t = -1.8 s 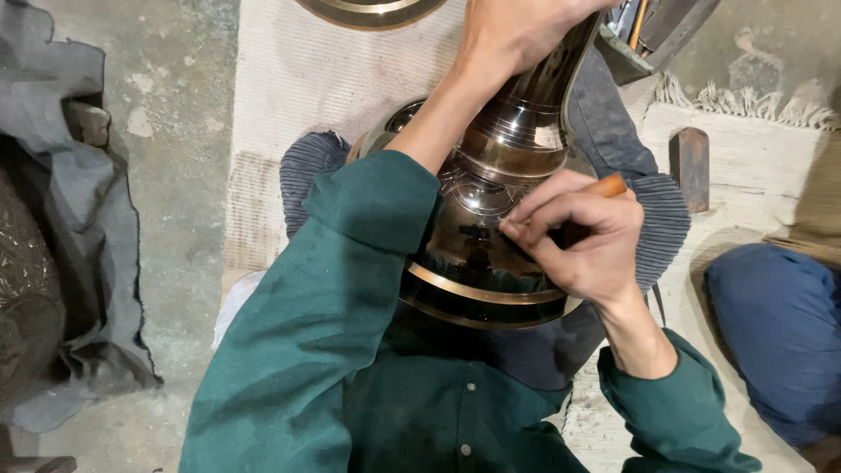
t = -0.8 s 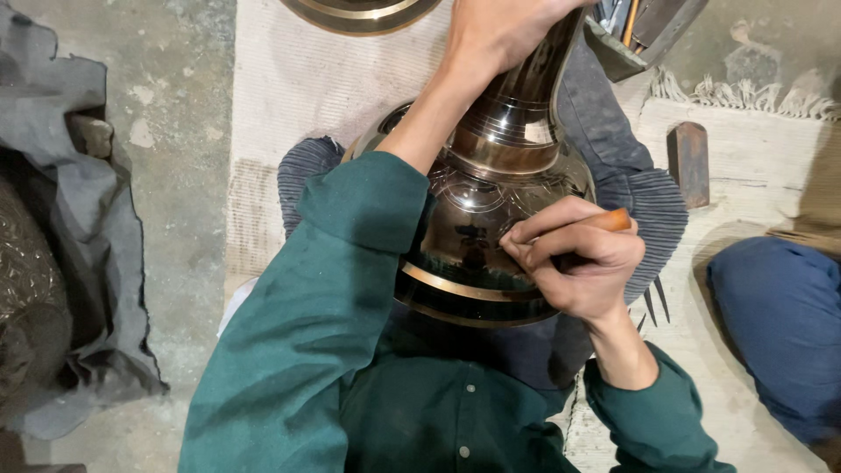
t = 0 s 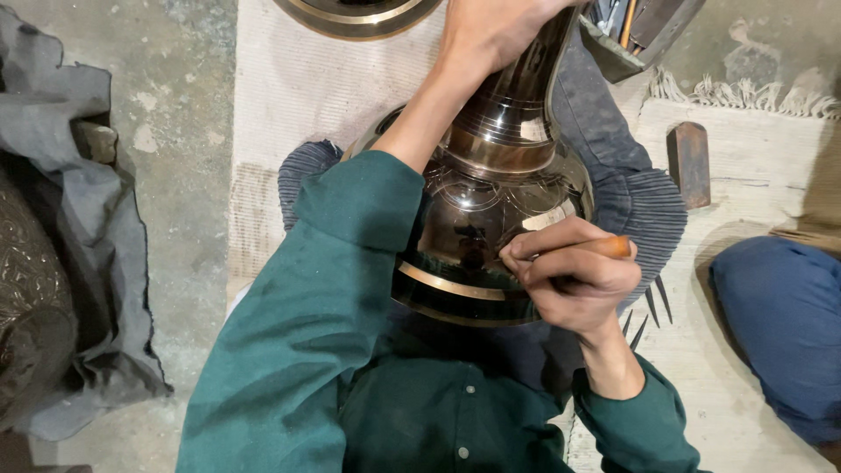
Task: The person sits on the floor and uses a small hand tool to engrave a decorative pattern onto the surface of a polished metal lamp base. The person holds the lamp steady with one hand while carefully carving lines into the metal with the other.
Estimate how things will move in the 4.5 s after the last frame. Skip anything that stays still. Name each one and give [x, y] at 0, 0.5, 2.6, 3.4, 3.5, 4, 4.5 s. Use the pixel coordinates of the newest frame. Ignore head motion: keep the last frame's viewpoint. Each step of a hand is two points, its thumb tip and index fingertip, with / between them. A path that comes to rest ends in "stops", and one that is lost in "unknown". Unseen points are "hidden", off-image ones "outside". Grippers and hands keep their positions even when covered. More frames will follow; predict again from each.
orange-handled engraving tool: [572, 252] [576, 265] [600, 249] [597, 251] [597, 251] [595, 251] [592, 255]
left hand: outside/[544, 7] [581, 1]/outside outside outside/[542, 9] outside/[536, 10] stops
right hand: [517, 258]/[530, 273] [523, 274]/[533, 281] [557, 231]/[569, 236] [553, 233]/[563, 240] [552, 233]/[562, 240] [552, 236]/[561, 241] [546, 241]/[557, 247]

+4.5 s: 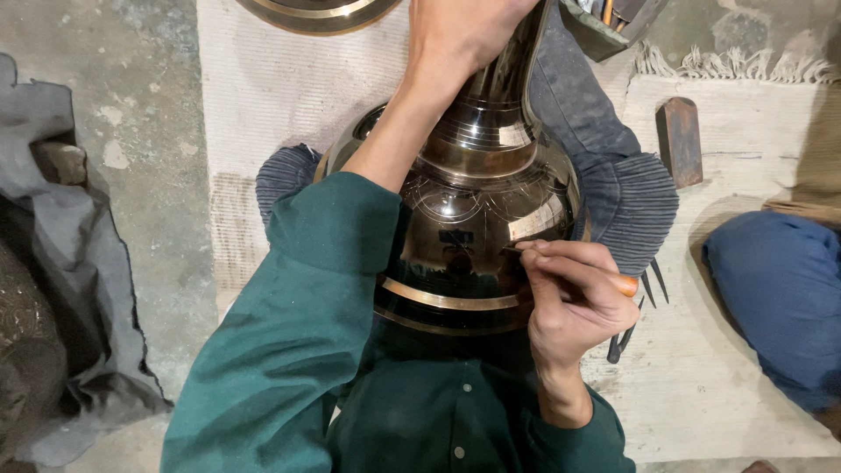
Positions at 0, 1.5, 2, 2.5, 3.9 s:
orange-handled engraving tool: [573, 267] [559, 282] [552, 289] [552, 289] [558, 337]
left hand: outside outside outside outside [555, 11]/outside
right hand: [527, 253]/[536, 260] [510, 268]/[520, 281] [505, 274]/[512, 289] [502, 278]/[514, 294] [509, 330]/[527, 311]

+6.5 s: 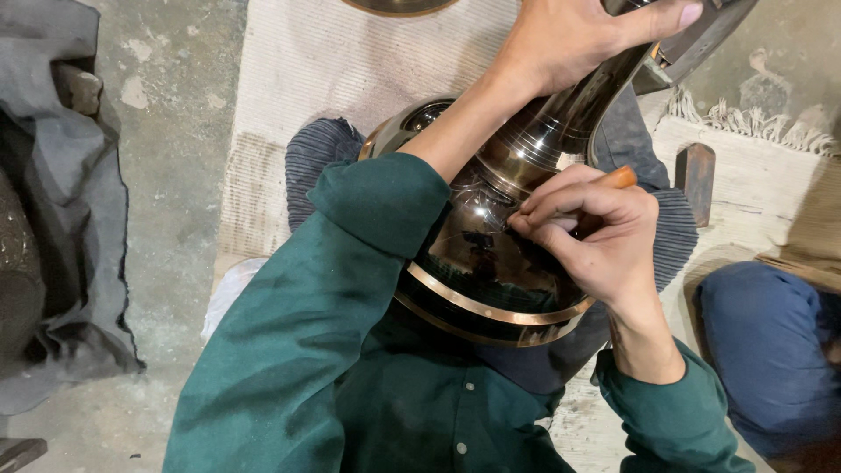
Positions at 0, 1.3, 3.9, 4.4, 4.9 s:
orange-handled engraving tool: [576, 200] [585, 209] [620, 277] [622, 289] [622, 297]
right hand: [527, 220]/[533, 220] [534, 227]/[555, 243] [560, 284]/[581, 300] [563, 289]/[581, 307] [561, 294]/[581, 312]

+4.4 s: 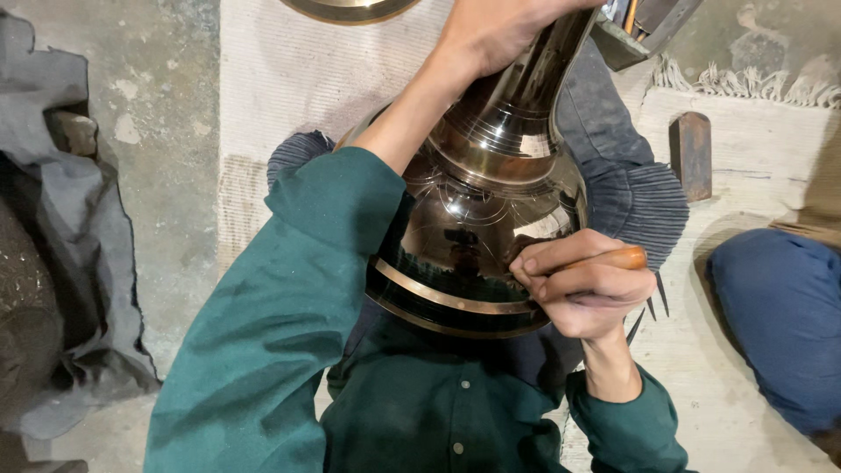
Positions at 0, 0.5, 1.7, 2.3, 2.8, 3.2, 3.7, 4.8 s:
orange-handled engraving tool: [582, 264] [583, 272] [597, 288] [566, 331] [537, 348] [614, 321] [578, 217] [569, 218]
right hand: [526, 270]/[542, 287] [524, 275]/[542, 292] [590, 280]/[577, 293] [580, 280]/[563, 289] [542, 304]/[532, 318] [568, 317]/[575, 310] [530, 217]/[545, 204] [524, 215]/[537, 219]

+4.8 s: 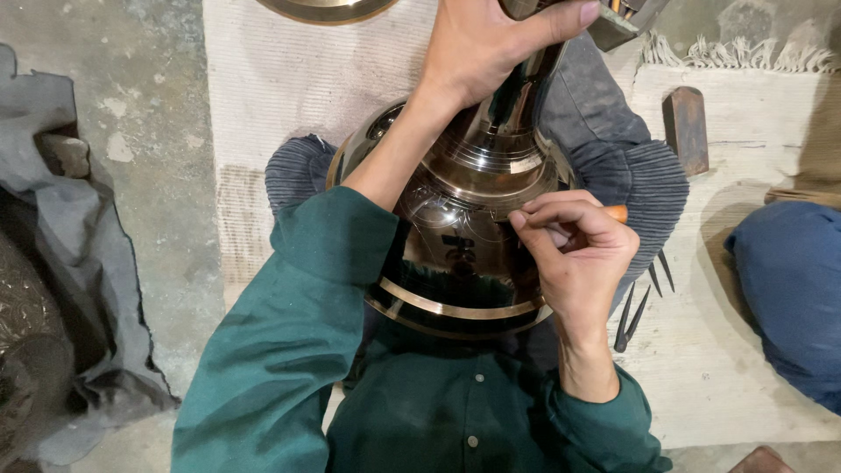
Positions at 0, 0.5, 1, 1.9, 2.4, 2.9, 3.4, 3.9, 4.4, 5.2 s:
polished dark metal lamp base: [469, 197] [469, 196] [472, 192] [473, 188] [472, 185] [473, 181] [474, 179] [474, 175] [475, 172] [465, 174]
orange-handled engraving tool: [562, 217] [563, 221] [567, 227] [569, 237] [570, 246] [569, 262] [570, 271] [568, 284] [571, 275] [579, 243]
left hand: [585, 17]/[556, 6] [583, 10]/[551, 17] [584, 6]/[552, 18] [569, 4]/[561, 5] [541, 4]/outside [545, 4]/outside outside outside outside outside
right hand: [516, 217]/[529, 221] [516, 220]/[531, 229] [517, 226]/[533, 234] [517, 234]/[535, 245] [518, 241]/[537, 255] [519, 253]/[536, 270] [520, 261]/[535, 279] [517, 272]/[535, 294] [525, 268]/[539, 286] [541, 230]/[562, 235]

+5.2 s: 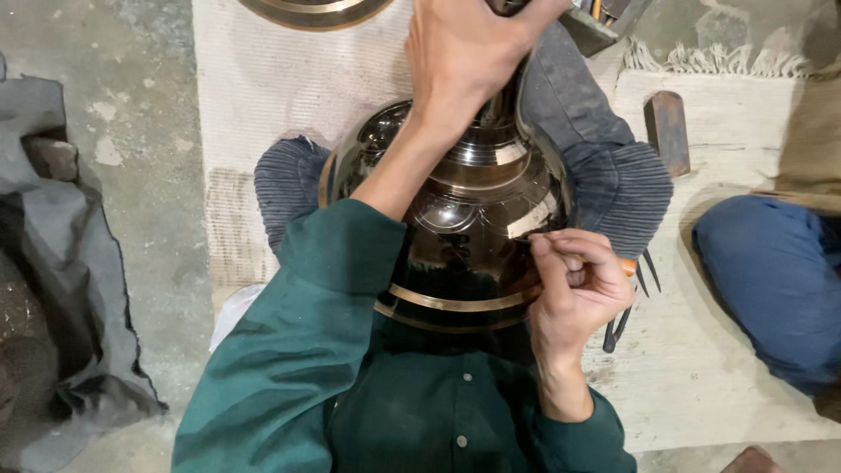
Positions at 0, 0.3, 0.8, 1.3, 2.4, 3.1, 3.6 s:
orange-handled engraving tool: [576, 254] [580, 254] [582, 255] [577, 258] [565, 266] [564, 269] [557, 277]
left hand: outside/[504, 12] outside/[501, 10] outside/[497, 16] [540, 4]/[491, 24] stops
right hand: [538, 241]/[559, 246] [539, 237]/[555, 248] [538, 237]/[551, 248] [532, 241]/[544, 252] [521, 253]/[533, 265] [519, 255]/[530, 269] [512, 264]/[524, 282]

